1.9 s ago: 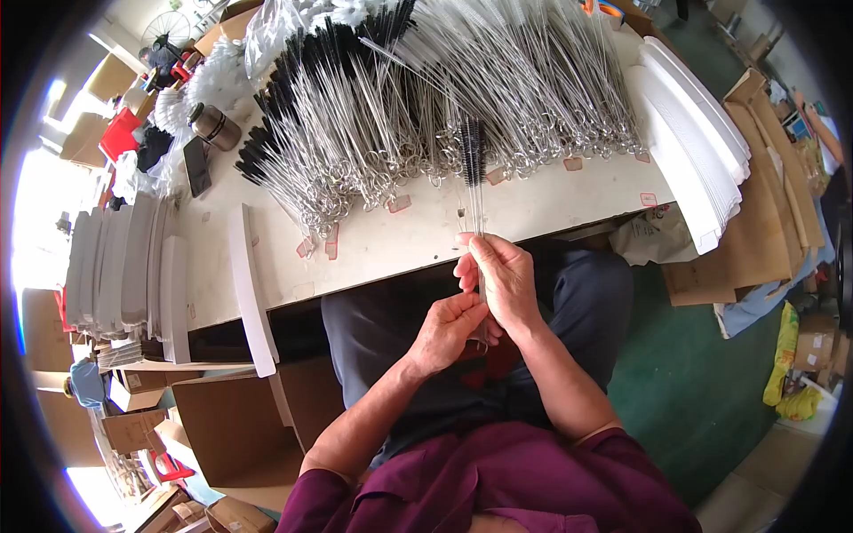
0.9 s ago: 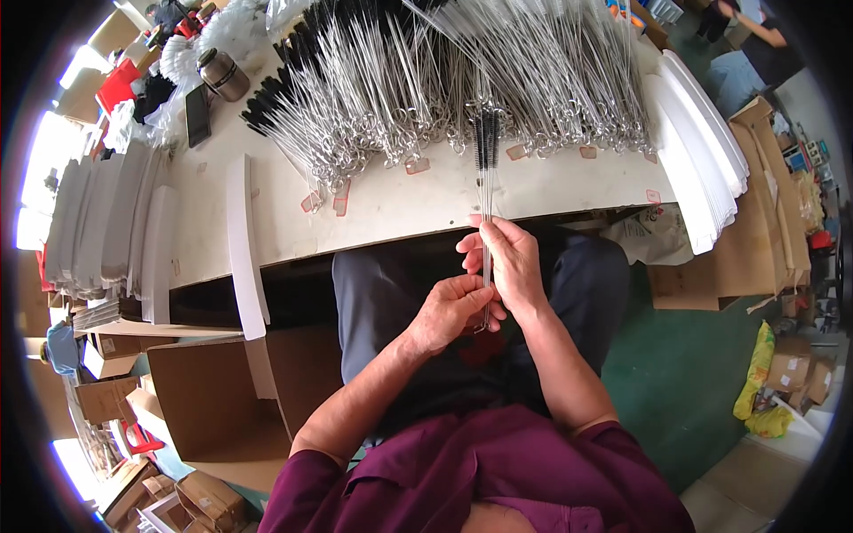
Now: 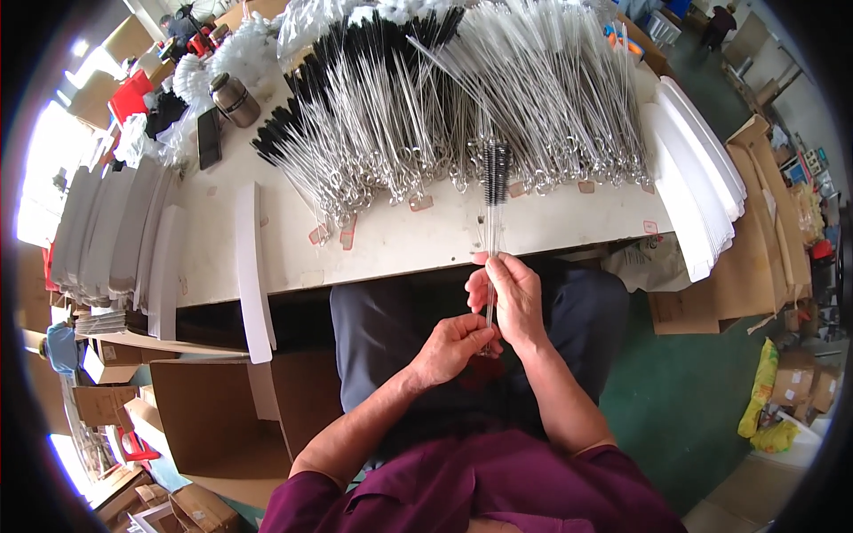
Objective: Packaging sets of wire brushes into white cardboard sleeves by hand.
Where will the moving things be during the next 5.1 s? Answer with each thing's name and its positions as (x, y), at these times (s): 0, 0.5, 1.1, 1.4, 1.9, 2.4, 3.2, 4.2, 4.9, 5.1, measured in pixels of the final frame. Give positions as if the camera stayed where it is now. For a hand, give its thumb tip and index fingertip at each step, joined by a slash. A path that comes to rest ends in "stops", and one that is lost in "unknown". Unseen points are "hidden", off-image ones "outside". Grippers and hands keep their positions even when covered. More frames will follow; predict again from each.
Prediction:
bunch of black-bristled wire brushes: (493, 243) (589, 210) (579, 212) (577, 211) (556, 158) (529, 127) (535, 124) (472, 236) (471, 258) (476, 261)
bunch of white-bristled wire brushes: hidden hidden hidden (476, 102) (515, 98) (524, 89) (465, 65) (469, 251) (468, 262) (477, 266)
left hand: (492, 328)/(498, 337) (506, 203)/(502, 203) (512, 193)/(504, 194) (506, 191)/(500, 194) (539, 172)/(528, 169) (544, 167)/(544, 163) outside (393, 147)/(396, 156) (411, 211)/(418, 208) (418, 259)/(423, 231)
right hand: (492, 258)/(474, 259) (587, 210)/(569, 209) (576, 214)/(558, 215) (575, 213)/(557, 215) (557, 154)/(538, 167) (527, 121)/(516, 132) (531, 118)/(516, 127) (489, 251)/(473, 271) (484, 275)/(472, 291) (491, 279)/(480, 293)

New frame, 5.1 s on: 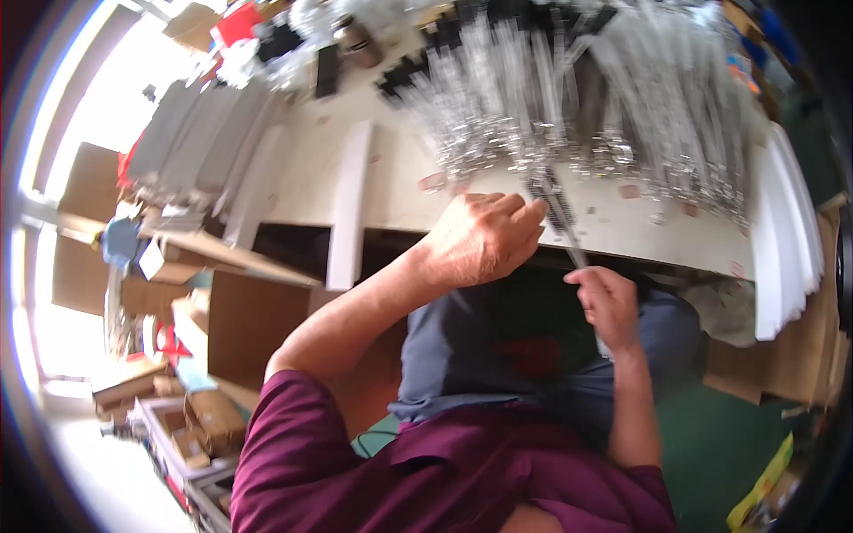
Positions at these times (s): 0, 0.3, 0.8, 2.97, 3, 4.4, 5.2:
bunch of black-bristled wire brushes: (574, 251) (564, 261) (530, 283) hidden hidden hidden hidden
bunch of white-bristled wire brushes: (574, 256) (566, 267) (534, 288) hidden hidden (544, 310) hidden
long white cardboard sleeve: (349, 204) (349, 204) (335, 194) (452, 300) (454, 306) (451, 335) (458, 341)
left hand: (525, 231)/(537, 206) (373, 200)/(334, 201) (334, 190)/(361, 199) (506, 342)/(529, 294) (505, 339)/(528, 293) (499, 333)/(502, 299) (512, 351)/(521, 300)
right hand: (584, 271)/(570, 283) (578, 280)/(564, 296) (547, 302)/(537, 320) (536, 323)/(550, 314) (532, 326)/(547, 315) (562, 291)/(552, 288) (541, 307)/(537, 301)

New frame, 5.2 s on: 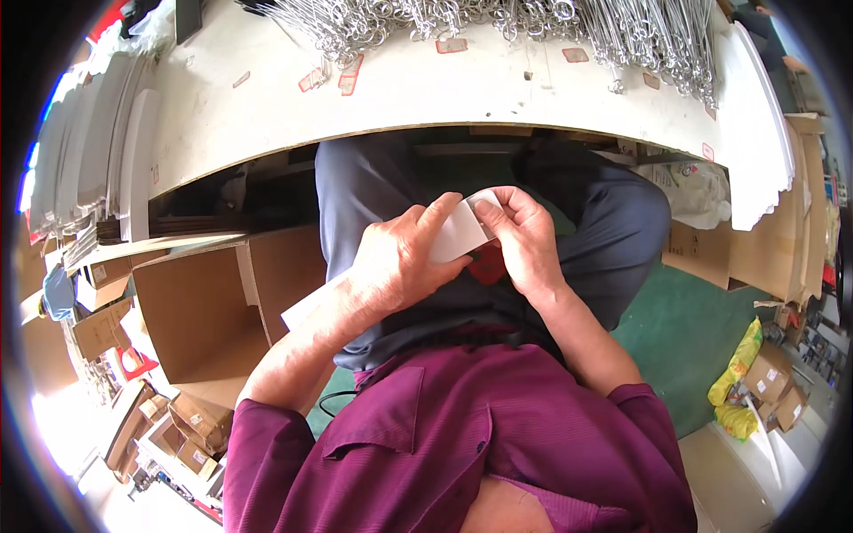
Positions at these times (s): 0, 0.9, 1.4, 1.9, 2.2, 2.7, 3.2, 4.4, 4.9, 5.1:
long white cardboard sleeve: (386, 264) (410, 259) (409, 257) (409, 260) (408, 261) (409, 264) (417, 258) (340, 120) (325, 106) (334, 105)
left hand: (456, 260)/(452, 197) (459, 249)/(467, 195) (461, 246)/(448, 192) (462, 255)/(450, 202) (461, 258)/(449, 205) (460, 262)/(450, 209) (465, 248)/(453, 201) (296, 158)/(299, 106) (276, 142)/(283, 96) (275, 143)/(283, 97)
right hand: (479, 201)/(473, 195) (482, 217)/(478, 205) (463, 211)/(459, 203) (473, 205)/(473, 216) (472, 210)/(472, 220) (469, 216)/(472, 226) (458, 237)/(465, 199) (512, 92)/(516, 88) (502, 96)/(510, 92) (507, 99)/(515, 97)

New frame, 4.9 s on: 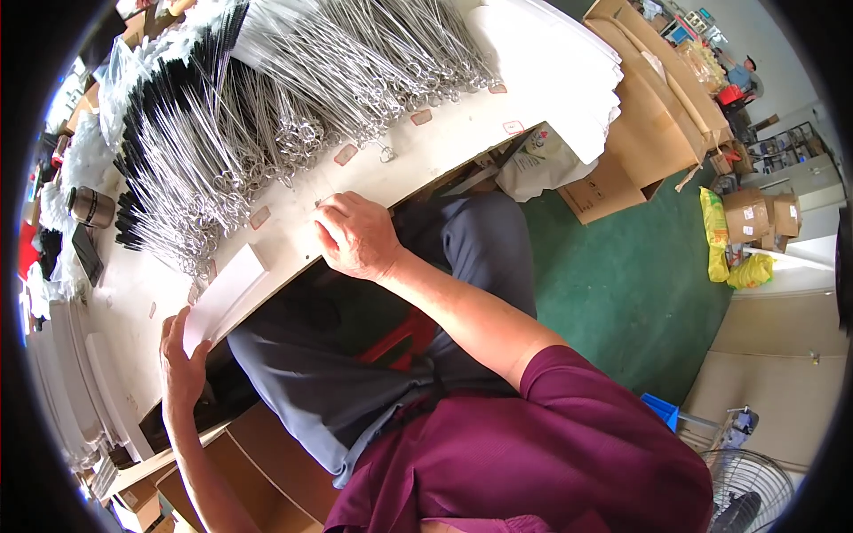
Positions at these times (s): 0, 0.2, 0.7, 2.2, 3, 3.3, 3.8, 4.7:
long white cardboard sleeve: (216, 304) (222, 300) (217, 298) (145, 378) (113, 393) stops
long white cardboard sleeve: hidden hidden hidden hidden hidden hidden (534, 71) (553, 74)
left hand: (201, 345)/(186, 309) (202, 346)/(187, 309) (210, 332)/(192, 300) (158, 377)/(157, 379) (135, 392)/(123, 399) (128, 429)/(124, 432) (186, 325)/(175, 316) (185, 318)/(178, 310)
right hand: (319, 226)/(320, 221) (324, 225)/(326, 222) (338, 205)/(334, 202) (344, 198)/(344, 195) (345, 202)/(344, 198) (321, 222)/(319, 219) (494, 131)/(504, 110) (584, 118)/(603, 98)

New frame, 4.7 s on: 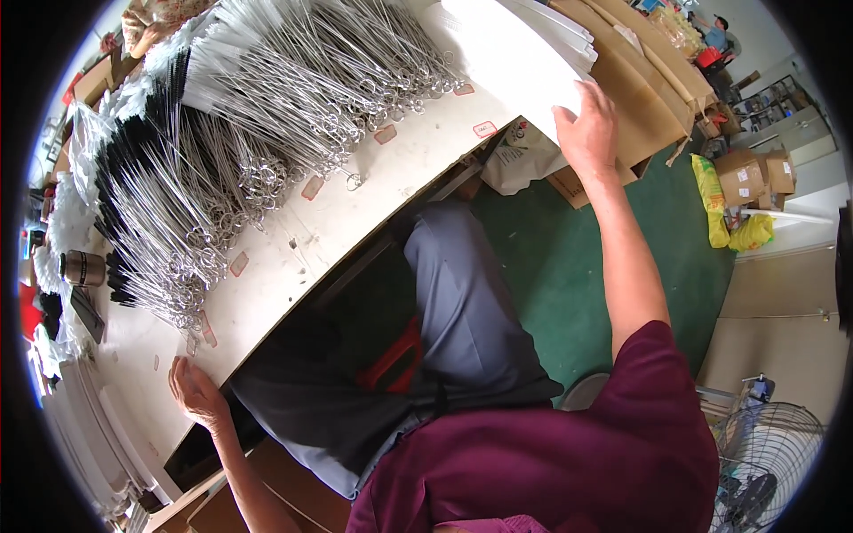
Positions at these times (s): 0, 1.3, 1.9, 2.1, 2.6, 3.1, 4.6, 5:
long white cardboard sleeve: (517, 64) (273, 338) (268, 371) (268, 374) (272, 376) (269, 382) (272, 334) (249, 324)
left hand: (189, 367)/(180, 359) (286, 347)/(256, 307) (296, 362)/(267, 323) (297, 365)/(268, 328) (300, 371)/(274, 335) (315, 368)/(289, 334) (285, 364)/(248, 325) (277, 330)/(242, 299)
right hand: (557, 107)/(574, 82) (327, 312)/(311, 274) (323, 334)/(325, 300) (316, 333)/(325, 310) (309, 326)/(317, 332) (327, 316)/(334, 326) (310, 331)/(278, 298) (306, 289)/(275, 265)

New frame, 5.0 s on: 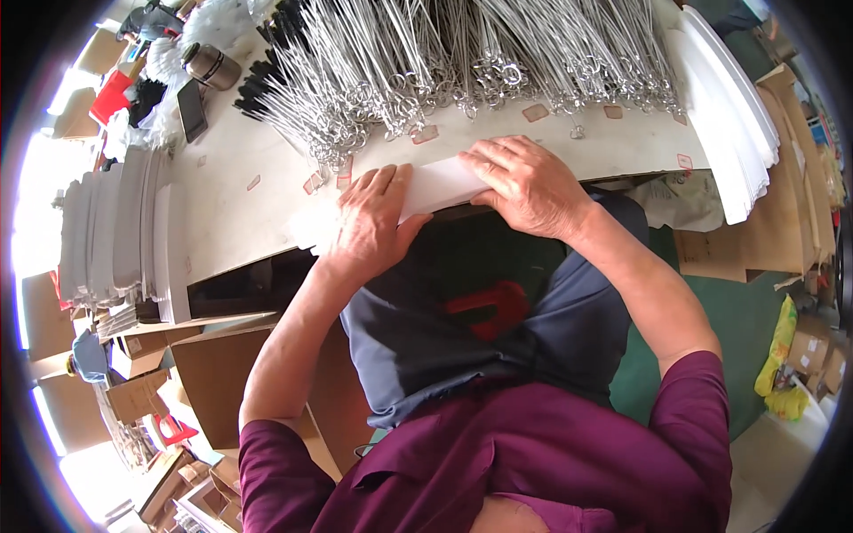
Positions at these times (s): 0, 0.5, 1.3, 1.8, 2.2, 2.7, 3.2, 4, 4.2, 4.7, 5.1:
long white cardboard sleeve: (413, 192) (409, 189) (428, 201) (391, 280) (404, 296) (406, 316) (409, 324) stops
left hand: (421, 215)/(406, 167) (432, 208)/(412, 159) (362, 247)/(341, 211) (441, 270)/(423, 224) (450, 288)/(429, 234) (462, 298)/(450, 244) (460, 304)/(454, 262) (457, 302)/(442, 263) (460, 308)/(447, 267) (458, 307)/(440, 262) (455, 307)/(440, 263)
right hand: (478, 195)/(464, 156) (484, 195)/(472, 152) (518, 194)/(516, 146) (475, 239)/(471, 204) (464, 265)/(464, 249) (462, 278)/(459, 266) (463, 280)/(464, 253) (460, 263)/(465, 272) (464, 264)/(471, 276) (448, 295)/(450, 264) (444, 299)/(446, 263)

